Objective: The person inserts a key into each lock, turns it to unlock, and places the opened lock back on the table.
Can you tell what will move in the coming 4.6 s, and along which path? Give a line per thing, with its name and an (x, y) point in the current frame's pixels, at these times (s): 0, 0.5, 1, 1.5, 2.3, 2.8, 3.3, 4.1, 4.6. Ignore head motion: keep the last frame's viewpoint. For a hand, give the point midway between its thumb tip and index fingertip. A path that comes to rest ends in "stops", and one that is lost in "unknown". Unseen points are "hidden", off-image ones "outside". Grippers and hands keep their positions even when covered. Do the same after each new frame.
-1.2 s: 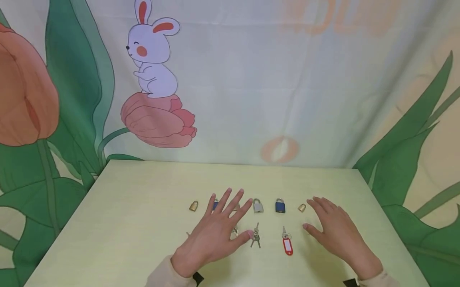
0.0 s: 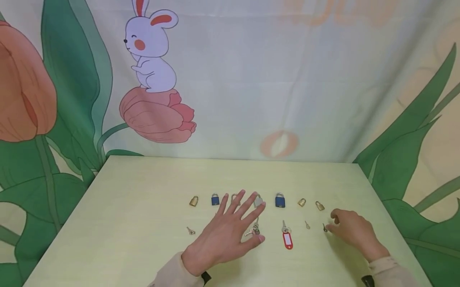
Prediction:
small silver key: (325, 228) (325, 228) (324, 226) (324, 226) (324, 226) (330, 216) (329, 205) (318, 195) (299, 193)
right hand: (313, 214) (312, 218) (311, 218) (311, 218) (311, 218) (315, 210) (315, 200) (305, 192) (289, 192)

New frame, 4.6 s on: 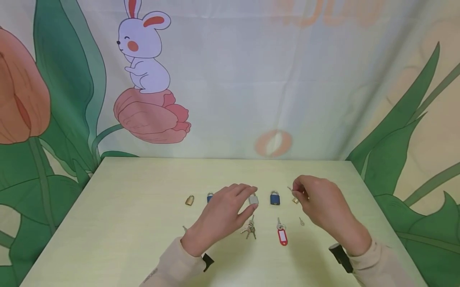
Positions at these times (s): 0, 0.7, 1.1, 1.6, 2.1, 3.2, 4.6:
small silver key: (291, 190) (266, 191) (259, 193) (250, 197) (249, 198) (250, 198) (307, 195)
left hand: (249, 192) (241, 190) (238, 189) (239, 192) (237, 195) (240, 194) (272, 188)
right hand: (282, 189) (260, 190) (255, 191) (247, 194) (243, 194) (243, 196) (295, 193)

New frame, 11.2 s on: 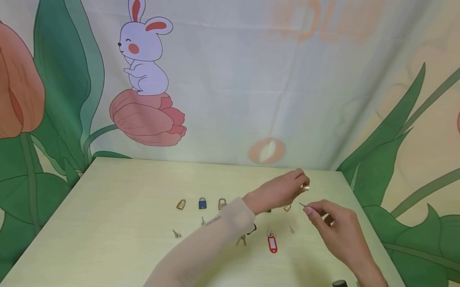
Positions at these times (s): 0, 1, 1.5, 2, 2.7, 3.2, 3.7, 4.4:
small brass padlock: (305, 187) (285, 181) (270, 183) (253, 188) (240, 195) (240, 197) (242, 200) (244, 201)
small silver key: (303, 205) (295, 199) (288, 196) (273, 192) (253, 197) (249, 199) stops
left hand: (293, 183) (275, 180) (260, 181) (245, 186) (233, 191) (233, 192) (233, 195) (235, 196)
right hand: (291, 202) (284, 198) (278, 195) (265, 192) (246, 197) (242, 199) stops

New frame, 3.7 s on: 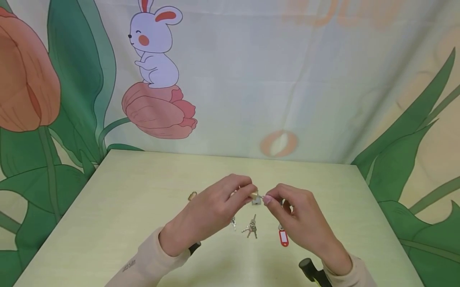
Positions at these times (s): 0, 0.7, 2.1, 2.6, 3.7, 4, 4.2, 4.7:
small brass padlock: (254, 195) (256, 195) (249, 196) (247, 198) (241, 193) (239, 192) (239, 193) (235, 195)
left hand: (245, 190) (247, 190) (246, 193) (245, 195) (238, 191) (234, 191) (233, 191) (230, 192)
right hand: (255, 196) (251, 195) (250, 198) (249, 200) (239, 198) (236, 200) (238, 199) (238, 194)

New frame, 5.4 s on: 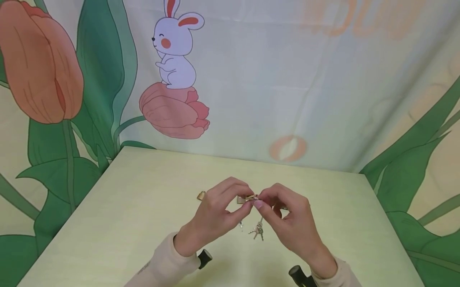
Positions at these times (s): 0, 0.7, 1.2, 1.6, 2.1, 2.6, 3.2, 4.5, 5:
small brass padlock: (251, 198) (253, 192) (254, 195) (257, 198) (262, 200) (275, 207) (284, 204) (320, 204) (321, 213)
left hand: (245, 192) (244, 187) (247, 189) (250, 194) (258, 199) (269, 203) (279, 200) (310, 199) (311, 206)
right hand: (249, 197) (247, 199) (245, 198) (252, 194) (255, 198) (277, 196) (296, 205) (330, 214) (324, 216)

